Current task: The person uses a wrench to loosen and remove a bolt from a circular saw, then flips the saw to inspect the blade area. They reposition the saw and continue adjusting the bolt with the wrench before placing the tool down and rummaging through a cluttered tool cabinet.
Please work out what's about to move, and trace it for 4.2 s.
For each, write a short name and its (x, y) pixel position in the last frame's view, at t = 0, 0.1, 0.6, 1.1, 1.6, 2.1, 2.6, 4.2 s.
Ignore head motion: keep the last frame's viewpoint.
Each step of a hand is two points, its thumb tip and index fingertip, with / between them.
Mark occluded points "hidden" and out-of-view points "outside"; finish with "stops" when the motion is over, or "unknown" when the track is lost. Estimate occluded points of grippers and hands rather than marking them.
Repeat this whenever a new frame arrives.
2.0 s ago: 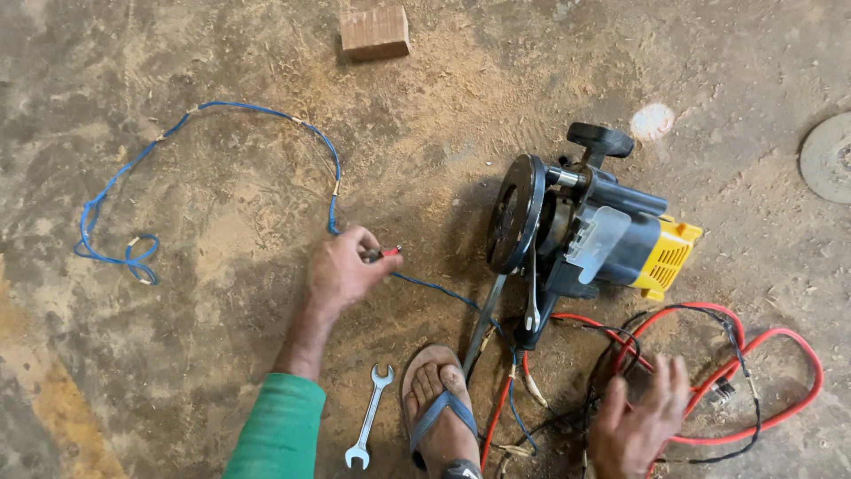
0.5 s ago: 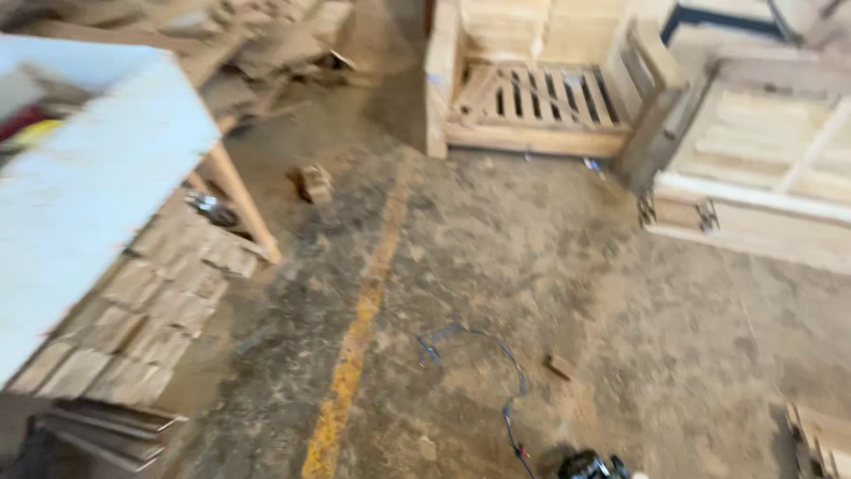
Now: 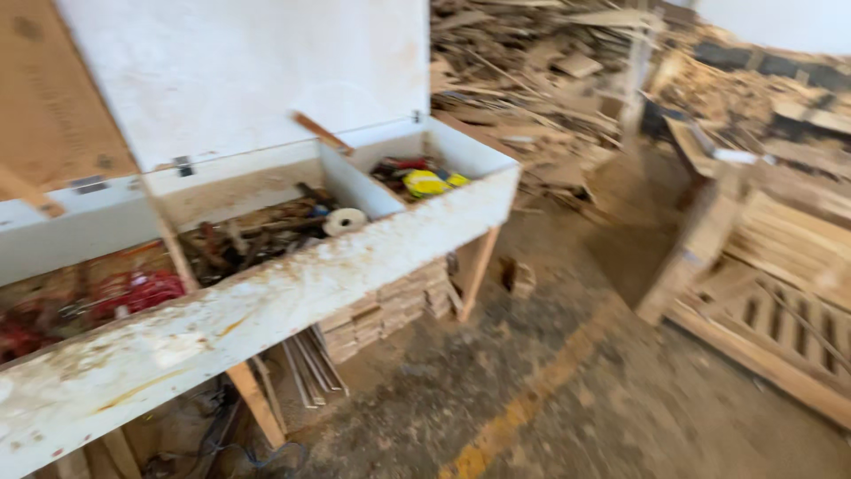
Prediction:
small red and steel router bit: hidden hidden hidden (181, 302) (148, 310) (172, 356) (187, 277) (171, 359)

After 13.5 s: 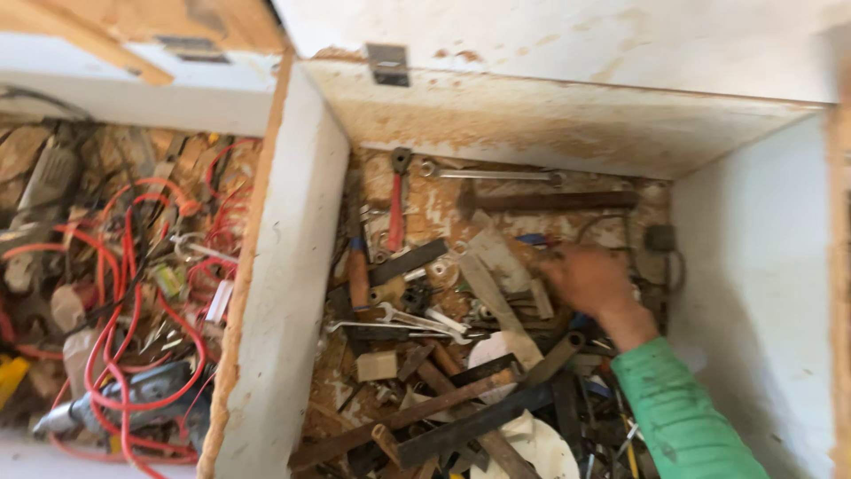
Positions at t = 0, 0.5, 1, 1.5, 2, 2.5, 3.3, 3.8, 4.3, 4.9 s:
wood-handled chisel with blue band: hidden (594, 306) (594, 306) (594, 306) (594, 306) (603, 307) (548, 355) (535, 288) (570, 218) (618, 214)
right hand: (546, 267)/(564, 255) (534, 356)/(537, 339) (831, 230)/(849, 195) (795, 227)/outside (819, 226)/outside (820, 228)/outside (817, 229)/outside (832, 227)/outside (838, 227)/outside (821, 236)/(837, 233)

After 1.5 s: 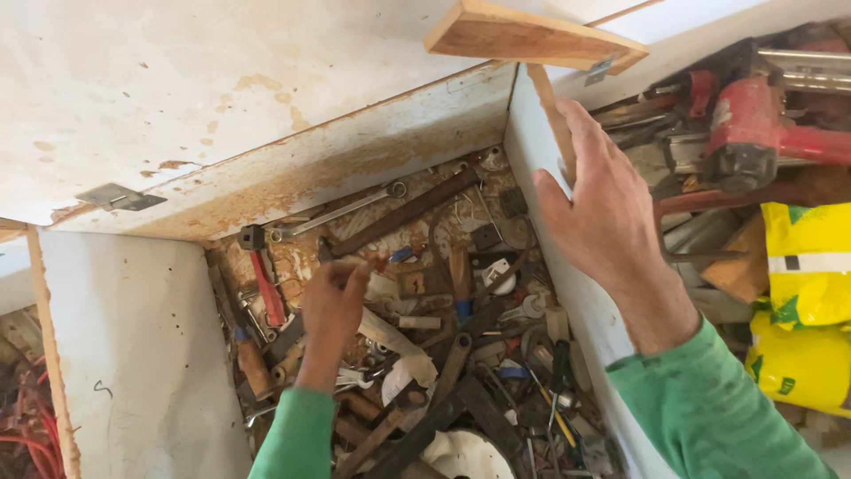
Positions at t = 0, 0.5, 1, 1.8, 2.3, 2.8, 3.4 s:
wood-handled chisel with blue band: (463, 298) (463, 298) (462, 299) (404, 380) (348, 332) (371, 242) (370, 239)
left hand: (361, 272)/(353, 273) (372, 216)/(364, 212) (455, 270)/(441, 244) (378, 364)/(367, 358) (289, 299)/(290, 309) (327, 266)/(313, 257) (451, 418)/(443, 354)
right hand: (541, 174)/(571, 99) (556, 166)/(564, 102) (558, 167)/(568, 102) (557, 169)/(566, 103) (556, 167)/(561, 106) (554, 168)/(562, 122) (561, 176)/(578, 164)

